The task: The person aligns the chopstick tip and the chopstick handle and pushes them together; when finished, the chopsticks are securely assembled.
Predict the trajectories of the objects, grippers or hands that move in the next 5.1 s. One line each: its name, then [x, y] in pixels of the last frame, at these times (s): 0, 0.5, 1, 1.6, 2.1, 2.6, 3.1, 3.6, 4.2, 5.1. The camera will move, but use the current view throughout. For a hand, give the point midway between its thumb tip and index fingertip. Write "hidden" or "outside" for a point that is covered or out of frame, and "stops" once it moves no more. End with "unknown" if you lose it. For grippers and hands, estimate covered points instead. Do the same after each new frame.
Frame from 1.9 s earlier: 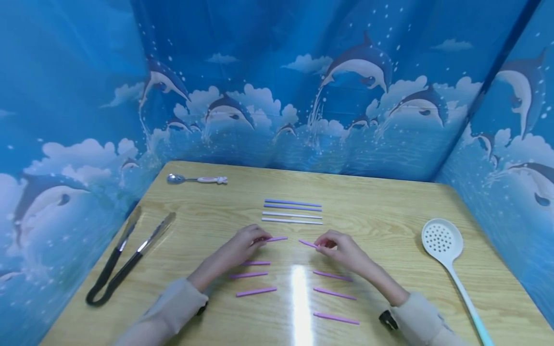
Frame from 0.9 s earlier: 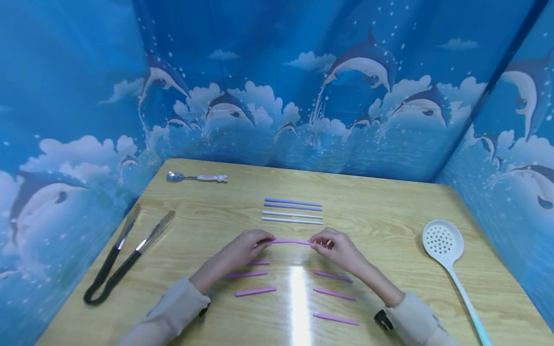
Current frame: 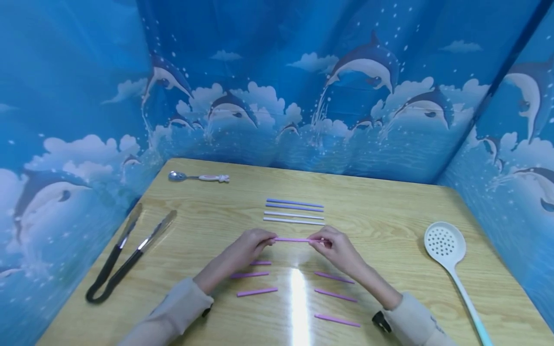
pink chopstick handle: [255, 263] [255, 263] [255, 263] [255, 263] [255, 263] [255, 263] [255, 263] [254, 264] [253, 264] [272, 256]
pink chopstick tip: [334, 278] [334, 278] [334, 278] [334, 278] [334, 278] [334, 278] [334, 278] [332, 277] [333, 280] [318, 261]
left hand: [275, 241] [277, 240] [280, 238] [271, 232] [268, 231] [267, 232] [260, 233] [251, 262] [250, 265] [267, 259]
right hand: [308, 243] [308, 242] [312, 241] [314, 237] [310, 234] [308, 235] [313, 235] [329, 276] [332, 284] [318, 264]

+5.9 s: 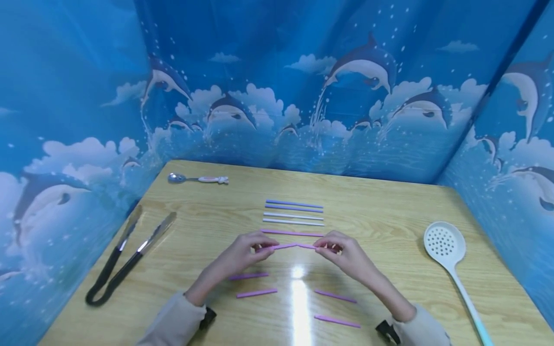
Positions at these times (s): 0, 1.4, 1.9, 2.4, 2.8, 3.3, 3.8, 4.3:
left hand: [275, 250] [277, 251] [273, 248] [272, 241] [265, 241] stops

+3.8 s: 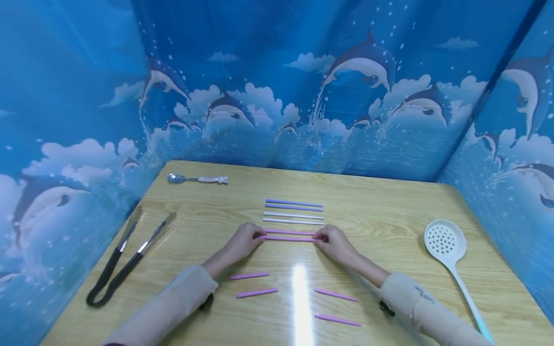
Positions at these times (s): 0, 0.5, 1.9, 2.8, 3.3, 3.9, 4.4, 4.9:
pink chopstick handle: [249, 276] [249, 276] [249, 276] [249, 276] [249, 276] [251, 276] [250, 276] [270, 266]
pink chopstick tip: [337, 295] [337, 295] [337, 295] [337, 295] [337, 295] [333, 294] [333, 294] [319, 274]
left hand: [265, 240] [264, 239] [263, 239] [258, 247] [255, 269] [252, 278] [252, 278] [269, 267]
right hand: [313, 241] [312, 241] [331, 233] [333, 263] [328, 284] [328, 296] [328, 296] [315, 275]

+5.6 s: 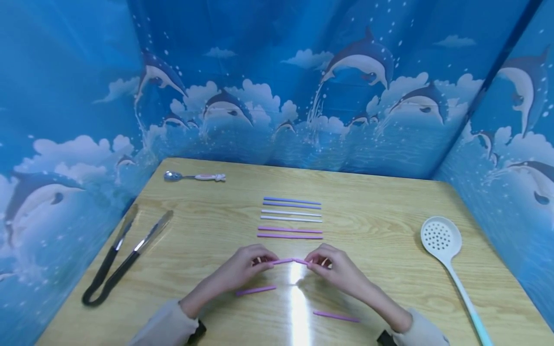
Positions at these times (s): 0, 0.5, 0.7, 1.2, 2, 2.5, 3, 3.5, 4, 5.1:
pink chopstick handle: [275, 262] [276, 261] [276, 261] [277, 258] [276, 258] [275, 252] [272, 247] stops
pink chopstick tip: [311, 264] [312, 261] [312, 261] [311, 258] [311, 259] [309, 253] [307, 248] stops
left hand: [274, 265] [275, 263] [276, 263] [276, 261] [276, 261] [276, 254] [265, 247] [264, 246] [263, 245] [257, 245]
right hand: [307, 267] [307, 262] [305, 263] [305, 262] [305, 263] [311, 256] [312, 251] [309, 249] [308, 248] [316, 247]

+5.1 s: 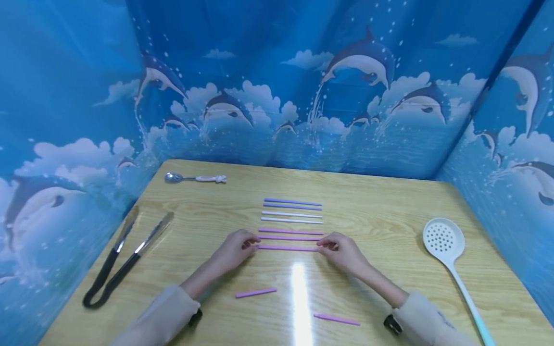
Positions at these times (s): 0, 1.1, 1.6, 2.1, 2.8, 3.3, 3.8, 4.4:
pink chopstick handle: [256, 292] [257, 292] [258, 290] [276, 270] [276, 269] stops
pink chopstick tip: [337, 319] [333, 319] [331, 314] [315, 279] [314, 268] stops
left hand: [258, 246] [256, 296] [257, 293] [273, 272] [274, 271] stops
right hand: [317, 249] [328, 322] [326, 317] [311, 280] [311, 269] stops

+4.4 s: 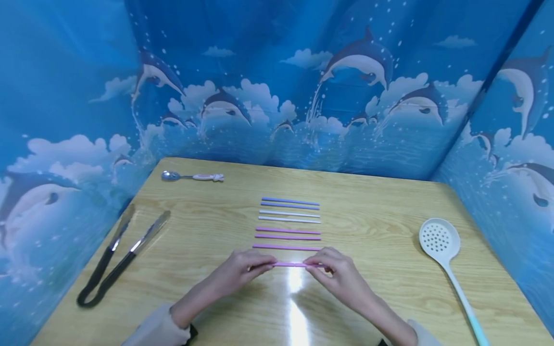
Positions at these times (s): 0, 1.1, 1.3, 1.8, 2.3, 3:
pink chopstick handle: [274, 264] [272, 256] stops
left hand: [272, 267] [270, 256] [265, 254] [262, 256] stops
right hand: [305, 269] [311, 261] [309, 259] stops

